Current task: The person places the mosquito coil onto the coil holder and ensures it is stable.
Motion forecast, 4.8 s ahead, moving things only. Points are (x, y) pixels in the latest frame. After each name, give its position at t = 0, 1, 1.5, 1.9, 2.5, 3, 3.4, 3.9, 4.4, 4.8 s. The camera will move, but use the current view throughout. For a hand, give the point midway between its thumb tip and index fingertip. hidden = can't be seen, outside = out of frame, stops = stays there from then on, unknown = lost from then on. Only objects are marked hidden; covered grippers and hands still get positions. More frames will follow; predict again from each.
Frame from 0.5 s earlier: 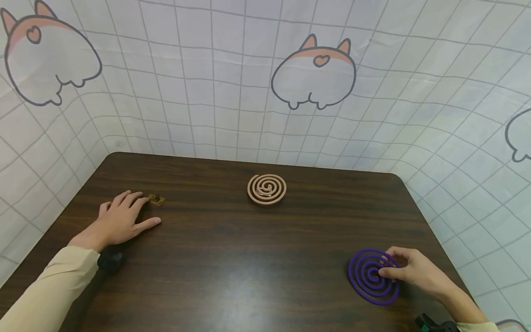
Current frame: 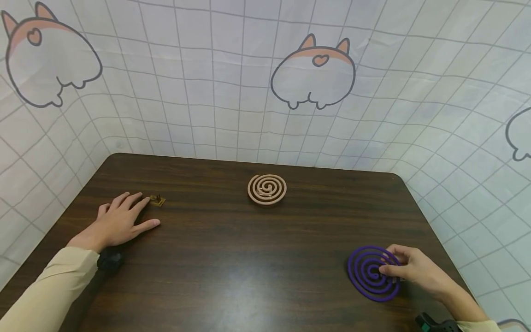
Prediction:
purple spiral mosquito coil: (374, 273) (371, 266) (368, 260) (365, 256) (361, 253) (355, 247) (349, 242) (338, 237) (327, 235) (320, 233)
small gold metal coil holder: (158, 200) (160, 203) (164, 204) (170, 205) (180, 208) (189, 211) (199, 215) (210, 219) (220, 222) (224, 223)
left hand: (158, 208) (162, 211) (166, 213) (172, 213) (183, 217) (191, 219) (199, 222) (210, 225) (218, 229) (224, 233)
right hand: (376, 262) (374, 258) (370, 252) (367, 248) (364, 244) (357, 238) (351, 235) (341, 230) (331, 227) (326, 226)

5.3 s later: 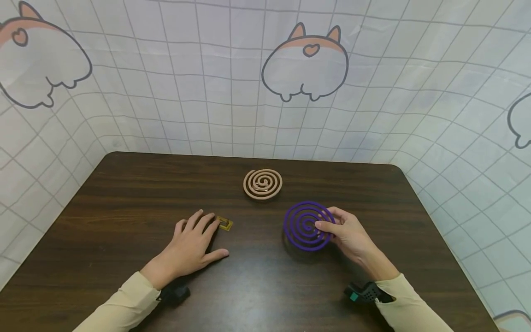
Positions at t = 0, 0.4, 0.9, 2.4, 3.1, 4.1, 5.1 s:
purple spiral mosquito coil: (309, 225) (304, 225) (302, 225) (292, 223) (285, 221) (274, 221) (267, 223)
small gold metal coil holder: (225, 223) (230, 224) (230, 224) (246, 228) (249, 229) (251, 229) hidden
left hand: (225, 232) (231, 233) (230, 235) (246, 240) (248, 239) (250, 244) (250, 245)
right hand: (315, 219) (309, 217) (307, 217) (298, 215) (291, 214) (281, 214) (274, 216)

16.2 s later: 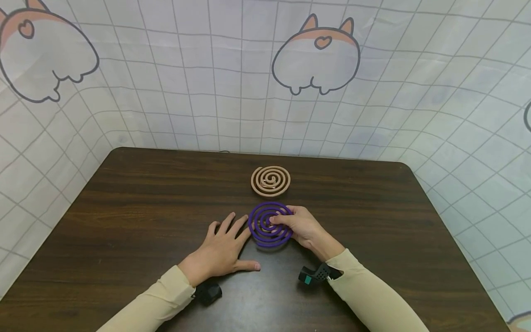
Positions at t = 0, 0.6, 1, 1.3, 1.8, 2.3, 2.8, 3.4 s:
right hand: (269, 215) (270, 215) (271, 215) (272, 215) (273, 214) (279, 213) (287, 212) unknown

